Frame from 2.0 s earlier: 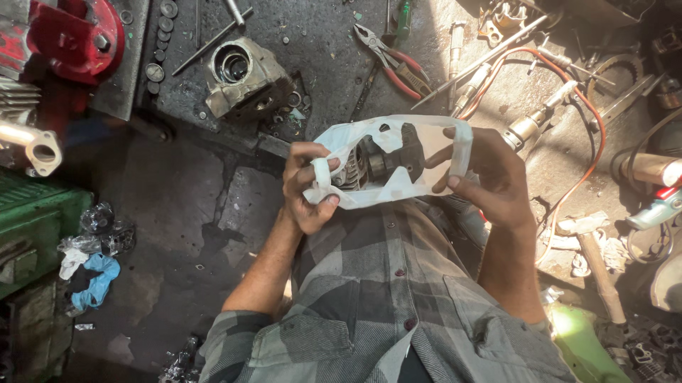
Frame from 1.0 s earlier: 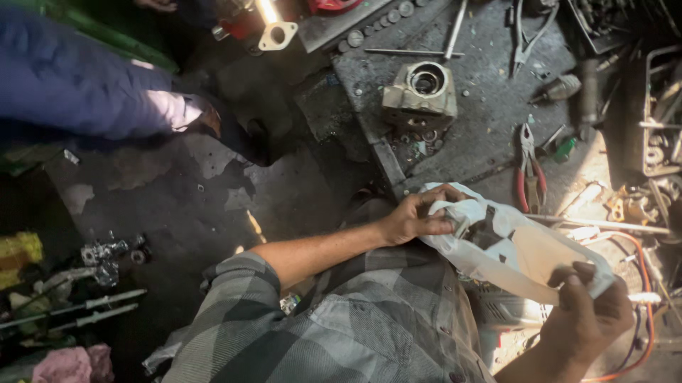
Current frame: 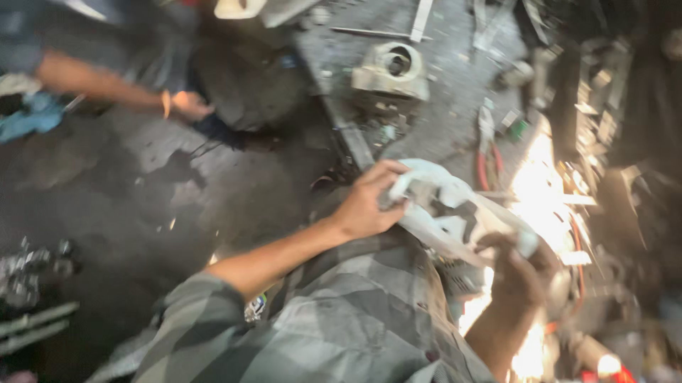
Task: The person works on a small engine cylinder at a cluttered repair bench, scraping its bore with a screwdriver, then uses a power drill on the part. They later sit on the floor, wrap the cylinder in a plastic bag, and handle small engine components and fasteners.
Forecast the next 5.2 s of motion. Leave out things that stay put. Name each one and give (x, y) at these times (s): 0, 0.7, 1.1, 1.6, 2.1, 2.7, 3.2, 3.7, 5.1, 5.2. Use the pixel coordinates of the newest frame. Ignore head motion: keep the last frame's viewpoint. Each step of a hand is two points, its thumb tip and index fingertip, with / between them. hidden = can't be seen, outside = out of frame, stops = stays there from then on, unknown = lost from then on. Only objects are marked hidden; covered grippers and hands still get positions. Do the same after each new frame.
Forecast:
white plastic bag: (458, 213) (478, 210) (503, 246) outside outside outside outside outside outside outside
silver cylinder head with intake pipe: (423, 195) (462, 190) (508, 236) hidden hidden outside outside outside outside outside
black finned cylinder block: (458, 213) (507, 228) hidden hidden hidden hidden outside outside outside outside
left hand: (403, 201)/(407, 178) (424, 170)/(429, 169) (471, 196)/(477, 196) unknown
right hand: (520, 257)/(512, 249) (522, 263)/(527, 235) (538, 299)/(561, 275) outside outside outside outside outside outside outside

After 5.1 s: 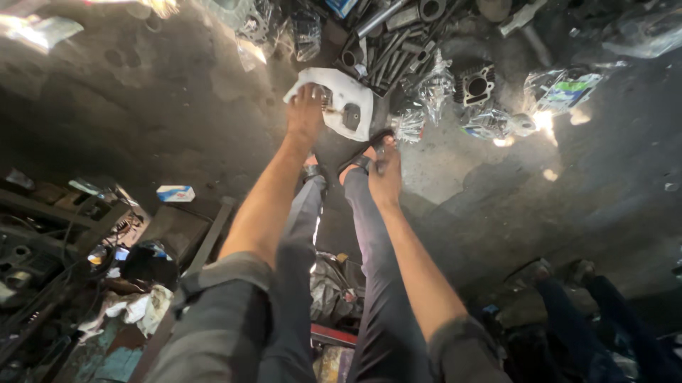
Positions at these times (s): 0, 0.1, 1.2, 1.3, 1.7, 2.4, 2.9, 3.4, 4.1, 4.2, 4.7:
white plastic bag: (336, 103) (336, 96) (369, 117) (375, 117) (363, 117) (344, 120) (344, 119) (352, 113) (354, 124) (358, 116) (359, 103)
silver cylinder head with intake pipe: (323, 99) (323, 91) (352, 119) (359, 119) (371, 128) (356, 159) (348, 135) (368, 121) (392, 105) (393, 104) (371, 103)
black finned cylinder block: (351, 115) (351, 115) (395, 115) (402, 116) hidden hidden hidden hidden hidden hidden hidden
left hand: (329, 94)/(335, 65) (315, 80)/(316, 44) (363, 111)/(352, 106) (375, 106)/(363, 89) (367, 123)/(381, 107) (370, 167)/(359, 154) (344, 151)/(335, 146) (368, 161)/(367, 148) (388, 108)/(393, 72) (380, 103)/(385, 68) (362, 66)/(361, 56)
right hand: (365, 139)/(390, 107) (357, 159)/(373, 135) (346, 203)/(345, 194) (347, 204)/(346, 193) (347, 202)/(346, 194) (367, 158)/(380, 141) (372, 144)/(379, 147) (388, 136)/(392, 126) (390, 108)/(394, 90) (388, 110)/(393, 92) (382, 130)/(374, 111)

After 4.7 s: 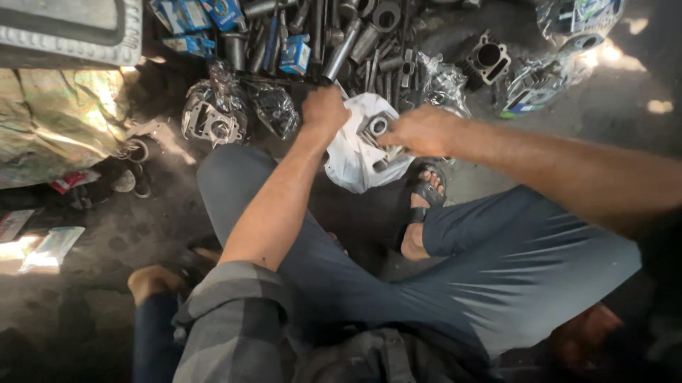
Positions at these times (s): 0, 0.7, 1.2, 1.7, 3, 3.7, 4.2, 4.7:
white plastic bag: (364, 147) (360, 175) (357, 163) (349, 157) (381, 166) (340, 180) (370, 239) (365, 227)
silver cylinder head with intake pipe: (377, 136) (377, 70) (366, 106) (365, 98) stops
black finned cylinder block: hidden hidden (355, 172) (351, 169) hidden (371, 143) (336, 165) (331, 160)
left hand: (345, 108)/(340, 100) (363, 235)/(371, 230) (318, 166)/(316, 157) (313, 162)/(307, 154) (336, 165)/(350, 144) (302, 222)/(296, 209) (370, 266)/(372, 264) (332, 243)/(351, 240)
right hand: (408, 156)/(386, 142) (395, 16)/(413, 4) (342, 85)/(316, 50) (377, 170)/(376, 168) (384, 186)/(374, 171) (391, 153)/(398, 138) (352, 166)/(369, 178) (398, 231)/(412, 235)

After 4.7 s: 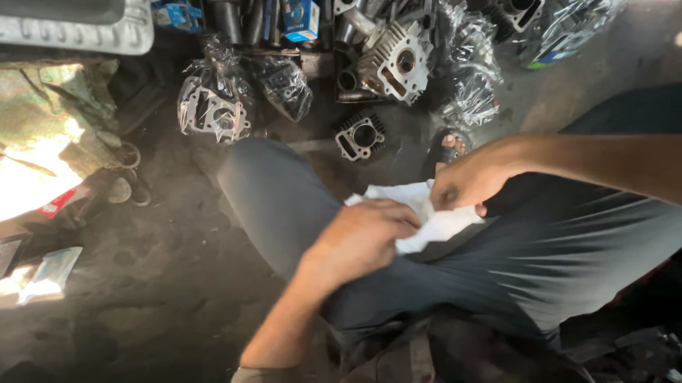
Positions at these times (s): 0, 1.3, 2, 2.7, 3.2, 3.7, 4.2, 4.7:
white plastic bag: (416, 213) (417, 47) (413, 3) (405, 7) (382, 36) (389, 69) (289, 117) (289, 117)
steel engine valve: hidden hidden hidden hidden hidden outside (430, 13) outside
left hand: (390, 238)/(413, 232) outside outside (373, 19)/(383, 8) (378, 24)/(383, 10) (376, 73)/(377, 61) (410, 49)/(410, 5) (371, 15)/outside
right hand: (448, 211)/(459, 212) (489, 33)/(488, 19) (454, 33)/outside outside (417, 39)/outside outside outside outside

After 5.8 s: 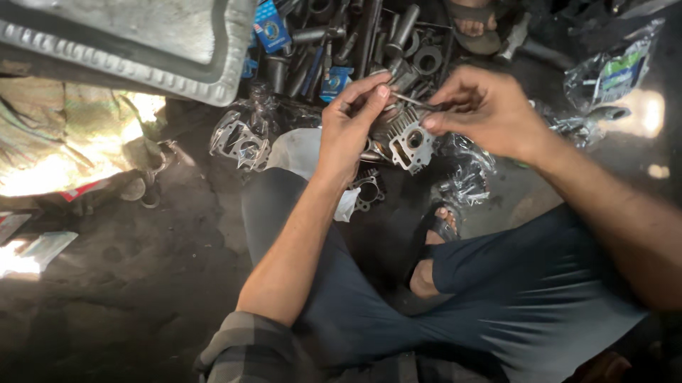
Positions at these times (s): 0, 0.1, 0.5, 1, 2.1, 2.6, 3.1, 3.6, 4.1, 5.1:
white plastic bag: (304, 165) (304, 165) (304, 165) (304, 165) (304, 165) (304, 165) (304, 165) (304, 165) (304, 165) (368, 206)
steel engine valve: (413, 102) (408, 102) (418, 103) (450, 133) (429, 127) hidden hidden hidden hidden hidden
steel engine valve: hidden hidden (409, 61) (452, 105) (377, 66) (386, 67) (393, 98) (415, 138) hidden hidden
left hand: (381, 88)/(386, 72) (383, 86)/(390, 71) (385, 85)/(392, 67) (420, 120)/(429, 98) (372, 77)/(376, 58) (379, 76)/(387, 55) (388, 98)/(390, 95) (384, 120)/(372, 116) (379, 141)/(365, 128) (427, 210)/(424, 201)
right hand: (430, 121)/(432, 106) (426, 128)/(432, 115) (459, 111)/(455, 105) (478, 132)/(476, 137) (430, 136)/(427, 120) (431, 126)/(426, 117) (401, 100)/(399, 70) (418, 146)/(422, 133) (419, 135)/(431, 107) (426, 220)/(355, 138)

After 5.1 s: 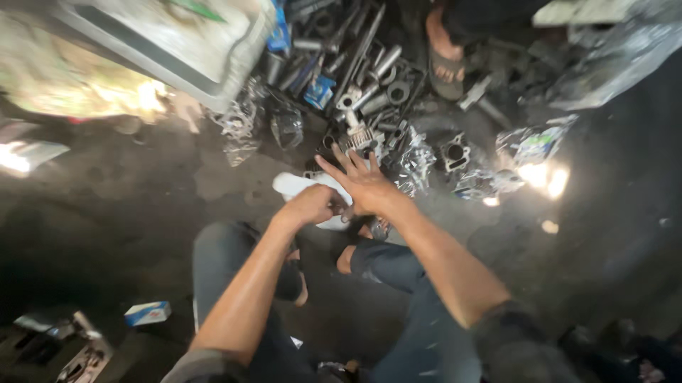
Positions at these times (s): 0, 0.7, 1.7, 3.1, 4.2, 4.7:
white plastic bag: (311, 196) outside hidden outside hidden hidden
left hand: (347, 210)/(350, 203) outside unknown
right hand: (348, 217)/(310, 148) outside outside outside outside outside

